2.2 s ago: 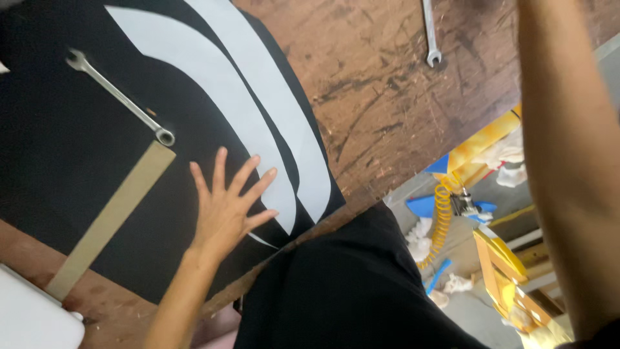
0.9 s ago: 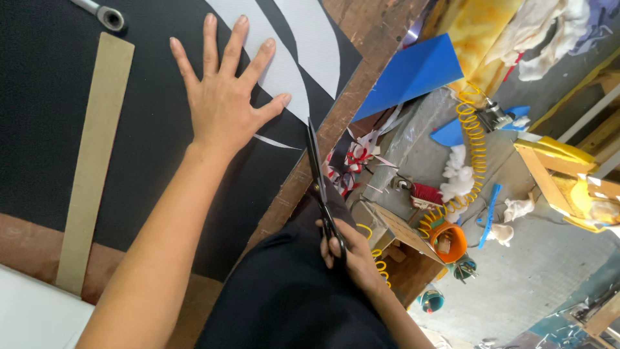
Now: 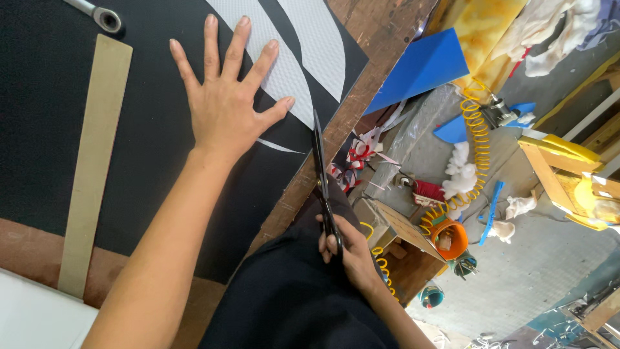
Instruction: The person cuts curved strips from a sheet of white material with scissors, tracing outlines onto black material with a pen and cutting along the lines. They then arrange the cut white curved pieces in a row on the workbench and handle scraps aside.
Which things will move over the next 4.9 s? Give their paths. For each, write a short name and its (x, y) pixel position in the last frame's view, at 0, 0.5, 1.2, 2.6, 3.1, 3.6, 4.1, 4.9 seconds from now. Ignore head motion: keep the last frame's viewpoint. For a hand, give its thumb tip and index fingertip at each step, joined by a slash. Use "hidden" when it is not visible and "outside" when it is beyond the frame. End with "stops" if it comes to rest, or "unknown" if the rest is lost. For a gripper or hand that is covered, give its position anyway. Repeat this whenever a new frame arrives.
black tailor scissors: (324, 186) (324, 185) (328, 173) (331, 132) (331, 116) (373, 139) (396, 151) (350, 168)
left hand: (291, 102)/(274, 47) (290, 101)/(272, 49) (292, 103)/(275, 48) (297, 105)/(261, 31) (297, 101)/(262, 29) (301, 98)/(273, 32) (305, 65)/(299, 62) (295, 100)/(282, 62)
right hand: (327, 236)/(319, 218) (325, 231)/(319, 215) (332, 221)/(327, 203) (346, 184)/(339, 169) (350, 167)/(343, 154) (381, 180)/(369, 166) (399, 188)/(384, 176) (359, 211)/(347, 197)

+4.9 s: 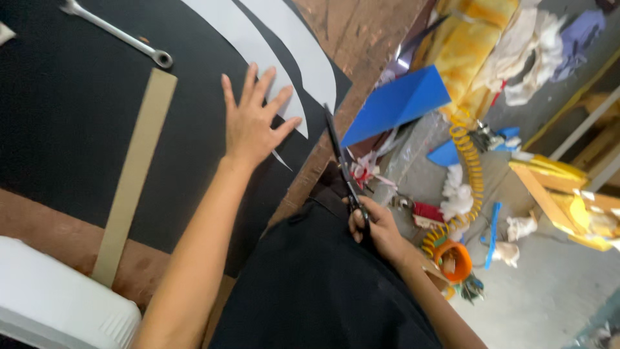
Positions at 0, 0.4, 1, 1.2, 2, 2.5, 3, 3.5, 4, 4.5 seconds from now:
black tailor scissors: (346, 176) (326, 208) (316, 205) (315, 202) (317, 197) (320, 188) (321, 175) (322, 165) (324, 159) (326, 154)
right hand: (355, 213)/(344, 203) (336, 250)/(325, 239) (318, 248)/(311, 236) (317, 248)/(309, 235) (316, 242)/(313, 229) (322, 234)/(319, 220) (326, 222)/(323, 210) (330, 211)/(326, 199) (335, 205)/(330, 194) (339, 198)/(335, 185)

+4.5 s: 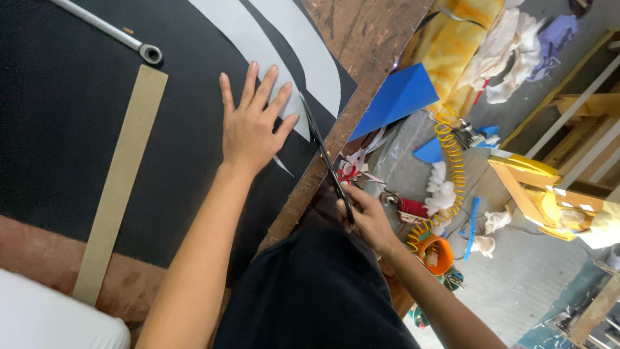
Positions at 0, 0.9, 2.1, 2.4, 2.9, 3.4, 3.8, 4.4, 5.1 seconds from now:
black tailor scissors: (325, 157) (386, 188) (367, 11) stops
silver ratchet wrench: (105, 27) (105, 27) (105, 27) (105, 27) (105, 27) (105, 27) (105, 27) (105, 27) (69, 49)
wide curved white strip: (254, 44) (254, 44) outside outside (221, 6) stops
long curved white strip: hidden hidden hidden hidden outside outside outside (203, 29) (184, 43)
left hand: (297, 117)/(289, 88) (337, 209)/(334, 178) (242, 37)/outside outside outside outside outside outside (39, 71)/(28, 62)
right hand: (339, 202)/(333, 188) (381, 216)/(372, 206) (297, 81)/(282, 30) (289, 79)/(275, 32) outside outside outside (332, 122)/(320, 129) (285, 154)/(296, 161)

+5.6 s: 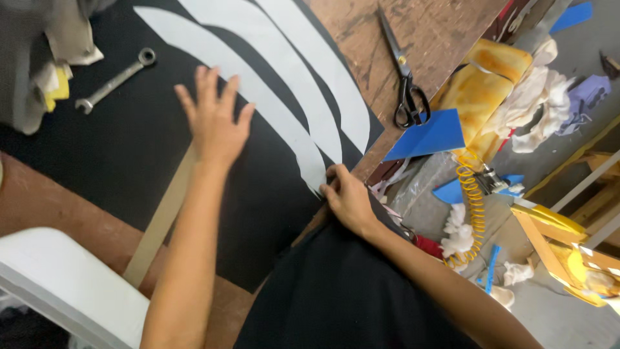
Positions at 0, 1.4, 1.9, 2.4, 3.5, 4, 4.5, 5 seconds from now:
long tan ruler: (163, 215) (163, 215) (163, 215) (163, 215) (163, 215) (163, 215) (163, 215) (150, 151)
left hand: (248, 108)/(233, 84) (292, 135)/(273, 100) (284, 127)/(252, 84) (282, 127)/(247, 82) (266, 113)/(226, 79) (260, 85)/(234, 60) (252, 92)/(230, 68) (222, 127)/(202, 118)
right hand: (324, 185)/(331, 173) (352, 189)/(351, 169) (319, 199)/(322, 163) (317, 189)/(317, 159) (321, 174)/(313, 157) (339, 122)/(334, 106) outside outside

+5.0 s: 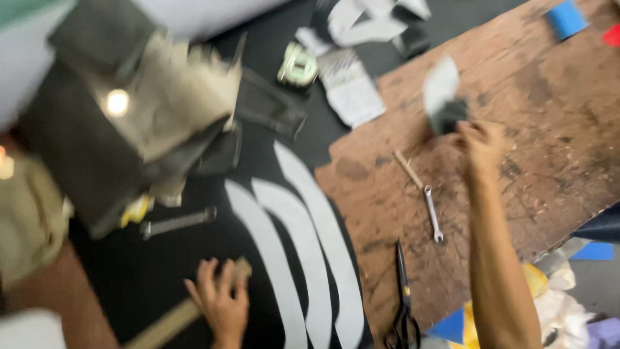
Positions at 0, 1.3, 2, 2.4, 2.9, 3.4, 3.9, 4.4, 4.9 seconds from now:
long tan ruler: (176, 318) (143, 259) stops
long curved white strip: (274, 257) (274, 257) (274, 257) (274, 257) (274, 257) (274, 257) (274, 257) (282, 267) (279, 259)
broad curved white strip: (446, 99) outside (246, 265) (248, 258) (240, 268) (249, 266) (255, 264) (255, 266) (239, 249)
left hand: (243, 275)/(231, 262) outside (201, 228)/(208, 219) (247, 280)/(239, 257) (260, 314)/(245, 282) (250, 283)/(233, 248) (255, 285)/(236, 245) (259, 305)/(242, 260) (260, 306)/(242, 260)
right hand: (462, 119)/(468, 116) outside outside outside (275, 326)/(289, 297) (269, 339)/(284, 305) outside/(291, 336) outside/(301, 332) outside/(300, 329)

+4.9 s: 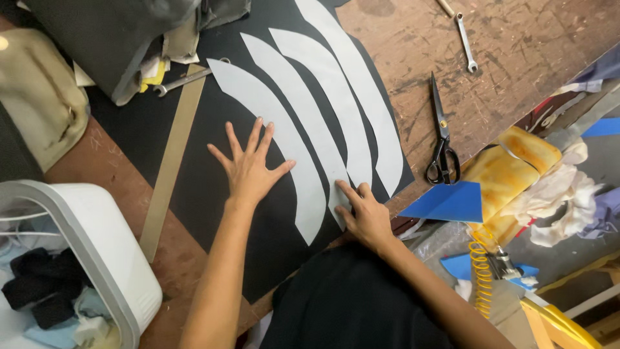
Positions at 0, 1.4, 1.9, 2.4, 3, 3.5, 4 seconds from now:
long curved white strip: (308, 114) (299, 105) stops
narrow curved white strip: hidden outside outside outside (335, 146) (302, 215) (294, 262)
left hand: (296, 165)/(270, 125) (216, 123)/(203, 109) unknown
right hand: (338, 210)/(339, 181) (354, 142)/(353, 132) outside outside (334, 154)/(321, 143) (304, 231)/(309, 206) (303, 260)/(309, 240)

